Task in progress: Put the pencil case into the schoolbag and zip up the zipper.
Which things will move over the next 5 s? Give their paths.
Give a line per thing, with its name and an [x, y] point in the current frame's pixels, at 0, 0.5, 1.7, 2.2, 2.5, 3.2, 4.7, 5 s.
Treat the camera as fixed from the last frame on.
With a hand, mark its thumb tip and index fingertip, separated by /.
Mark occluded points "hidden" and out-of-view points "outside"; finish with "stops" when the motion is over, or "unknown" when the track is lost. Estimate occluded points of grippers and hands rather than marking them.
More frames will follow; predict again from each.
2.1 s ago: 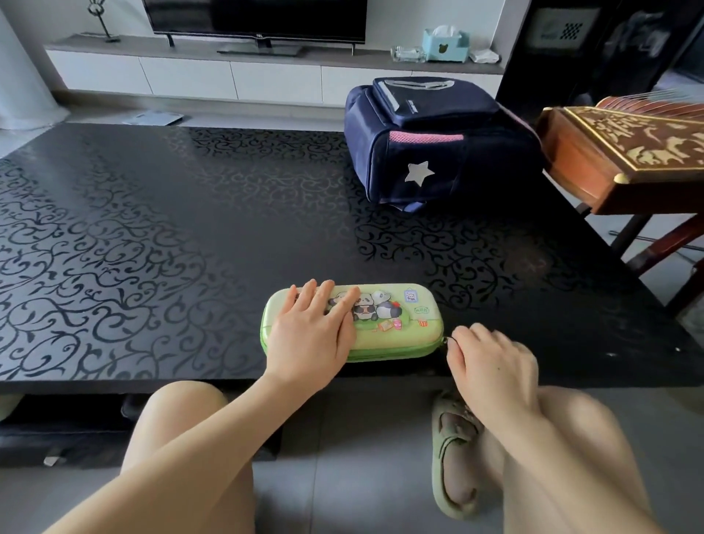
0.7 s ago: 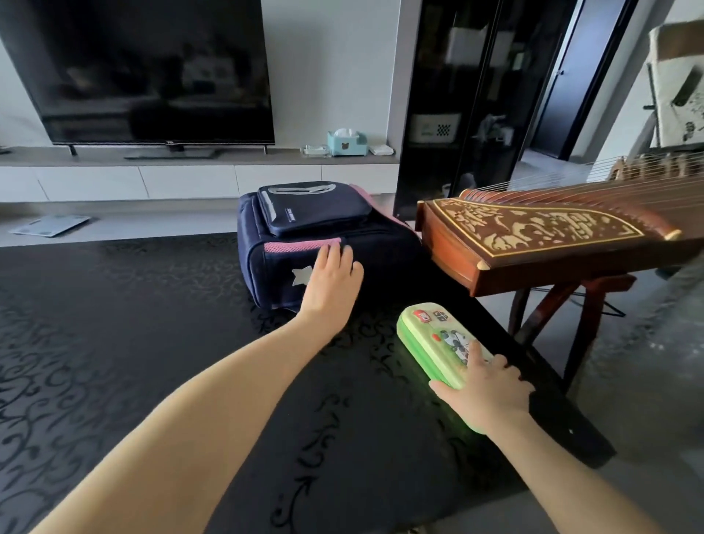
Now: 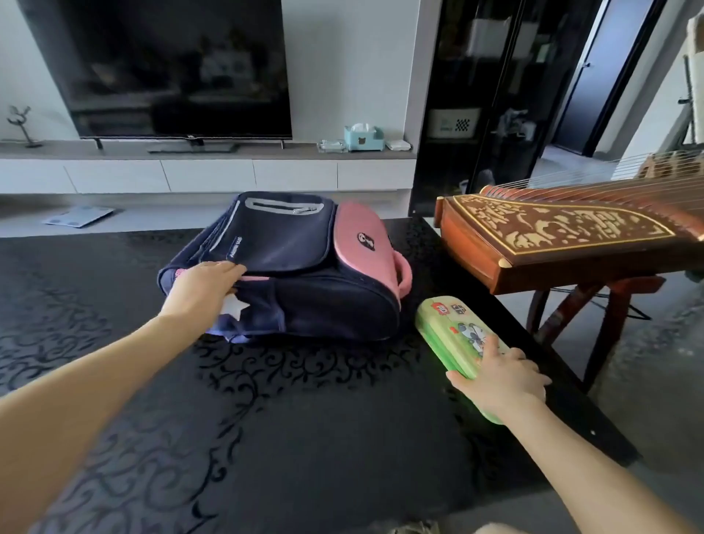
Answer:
navy and pink schoolbag: [288, 270] [197, 334] [231, 386] [241, 381] [239, 382] [233, 398] [246, 394] [238, 395]
left hand: [223, 304]/[238, 273] [199, 349]/[151, 299] [83, 453]/[79, 401] [79, 448]/[73, 400] [75, 450]/[65, 402] [89, 448]/[46, 398] [102, 327]/[118, 282] [182, 382]/[187, 330]
right hand: [448, 370]/[493, 332] [383, 359]/[405, 334] [317, 319]/[310, 302] [321, 315]/[306, 304] [326, 313]/[318, 307] [235, 398]/[211, 412] [234, 364]/[243, 339] [445, 366]/[498, 326]

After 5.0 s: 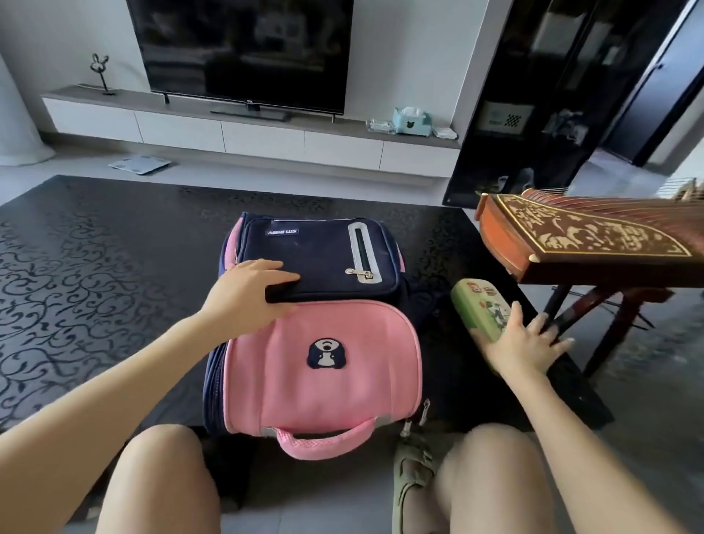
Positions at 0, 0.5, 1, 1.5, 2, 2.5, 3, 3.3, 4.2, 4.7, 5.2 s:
green panda pencil case: [495, 325] [484, 324] [408, 328] [327, 285] [336, 282] [307, 286] hidden hidden hidden hidden hidden
navy and pink schoolbag: [316, 325] [317, 324] [317, 323] [317, 327] [315, 319] [316, 323] [315, 320] [318, 318] [316, 323] [317, 325] [336, 334]
left hand: [295, 304]/[297, 270] [294, 303]/[292, 280] [295, 214]/[292, 225] [301, 248]/[304, 237] [358, 260]/[359, 258] [261, 300]/[256, 247] [252, 287]/[246, 242] [228, 265]/[243, 247] [247, 304]/[240, 327] [242, 292]/[233, 315] [255, 326]/[284, 298]
right hand: [473, 329]/[520, 306] [475, 339]/[509, 332] [444, 383]/[450, 323] [357, 314]/[374, 274] [363, 286]/[412, 254] [303, 290]/[308, 255] [295, 297]/[298, 281] [292, 297]/[292, 277] [308, 301]/[302, 276] [252, 300]/[260, 311] [293, 320]/[293, 332]

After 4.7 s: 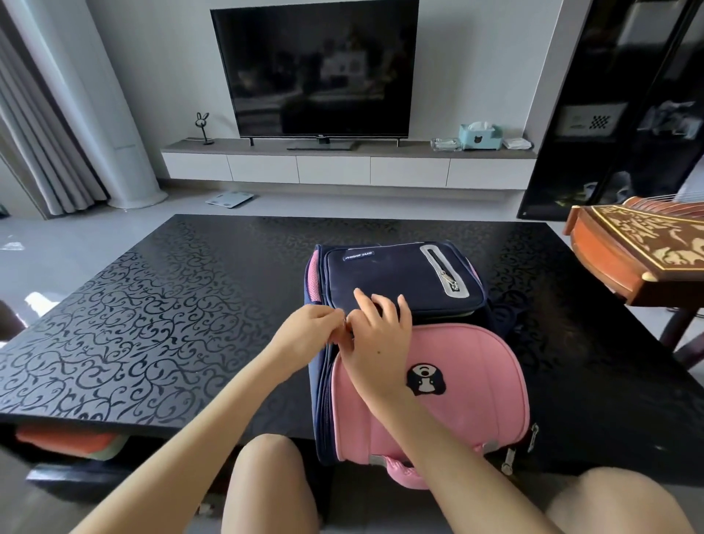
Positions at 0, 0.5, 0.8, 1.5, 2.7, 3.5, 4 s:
navy and pink schoolbag: [409, 348] [427, 358] [427, 355] [409, 372] [418, 362] [484, 316] [533, 239]
left hand: [339, 315]/[333, 336] [346, 347]/[373, 320] [319, 329]/[368, 312] [443, 348]/[445, 337] [376, 345]/[332, 355] [386, 357]/[399, 289] [446, 306]/[483, 260]
right hand: [346, 323]/[353, 332] [386, 343]/[386, 354] [472, 323]/[479, 342] [496, 346]/[508, 359] [470, 459]/[520, 423] [560, 388]/[578, 373] [661, 211]/[643, 203]

